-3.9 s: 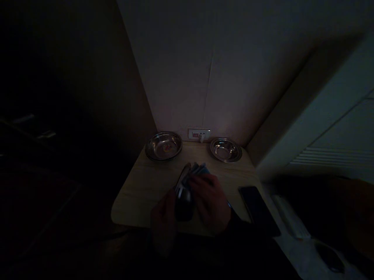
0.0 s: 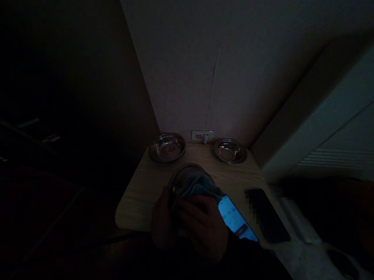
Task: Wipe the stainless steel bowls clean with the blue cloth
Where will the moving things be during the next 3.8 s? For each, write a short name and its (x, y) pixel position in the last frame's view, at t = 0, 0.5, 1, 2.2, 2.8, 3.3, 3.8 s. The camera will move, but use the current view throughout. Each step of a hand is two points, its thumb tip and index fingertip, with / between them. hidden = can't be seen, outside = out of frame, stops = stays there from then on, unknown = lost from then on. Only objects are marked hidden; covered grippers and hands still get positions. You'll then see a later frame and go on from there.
stainless steel bowl: (189, 197) (188, 196) (186, 195) (183, 205) (184, 205) (192, 193) (186, 189)
blue cloth: (198, 191) (202, 172) (199, 182) (200, 177) (197, 180) (210, 181) (202, 182)
right hand: (189, 205)/(180, 197) (196, 193)/(187, 184) (195, 200)/(185, 191) (191, 196)/(181, 187) (192, 204)/(179, 193) (219, 176)/(214, 164) (198, 202)/(187, 192)

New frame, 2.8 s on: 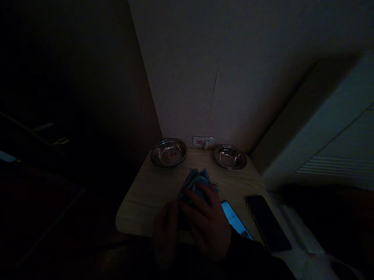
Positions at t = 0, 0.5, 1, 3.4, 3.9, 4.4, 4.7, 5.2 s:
stainless steel bowl: (185, 210) (193, 198) (187, 194) hidden (180, 210) (185, 207) (192, 201) (183, 200)
blue cloth: (198, 185) (210, 187) (203, 188) (198, 184) (197, 187) (194, 178) (213, 186) (199, 193)
left hand: (176, 201)/(180, 204) (174, 197)/(179, 194) (176, 194)/(176, 194) unknown
right hand: (192, 209)/(181, 197) (219, 181)/(214, 170) (198, 207)/(188, 197) (188, 205)/(178, 198) (188, 204)/(178, 195) (192, 194)/(183, 185) (222, 170)/(217, 165) (194, 211)/(183, 201)

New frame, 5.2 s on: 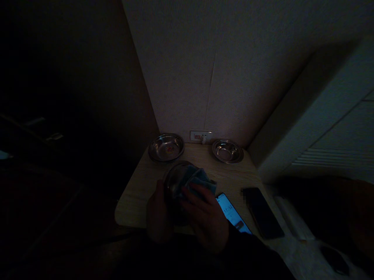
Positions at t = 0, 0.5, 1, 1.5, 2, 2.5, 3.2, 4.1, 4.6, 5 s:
stainless steel bowl: (180, 191) (182, 193) (188, 195) (193, 189) (192, 192) (184, 192) (181, 199) (184, 201) (183, 203) (188, 201)
blue cloth: (196, 184) (199, 172) (193, 169) (209, 177) (207, 181) (198, 182) (193, 173) (194, 173) (198, 177) (195, 171)
left hand: (163, 180)/(177, 185) (163, 181)/(174, 184) (173, 188)/(182, 198) (179, 192)/(182, 199) (181, 194)/(181, 188) (175, 189)/(180, 193) (170, 196)/(175, 196) (173, 195)/(180, 201) (174, 191)/(181, 196) (172, 190)/(179, 201)
right hand: (191, 201)/(180, 192) (190, 195)/(180, 184) (195, 188)/(184, 179) (214, 164)/(208, 160) (214, 176)/(208, 167) (185, 206)/(174, 197) (186, 193)/(176, 184) (195, 185)/(184, 178) (193, 199)/(182, 194) (191, 199)/(181, 193)

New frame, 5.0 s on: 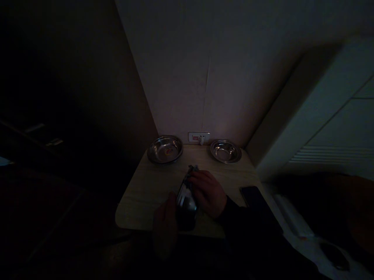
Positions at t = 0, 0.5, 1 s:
stainless steel bowl: (187, 204) (181, 209) (176, 196)
blue cloth: (193, 173) (190, 191) (190, 183)
left hand: (171, 193)/(178, 204) (169, 187)/(179, 199) (164, 182)/(175, 196)
right hand: (190, 201)/(180, 196) (187, 222)/(177, 215) (184, 207)/(174, 201)

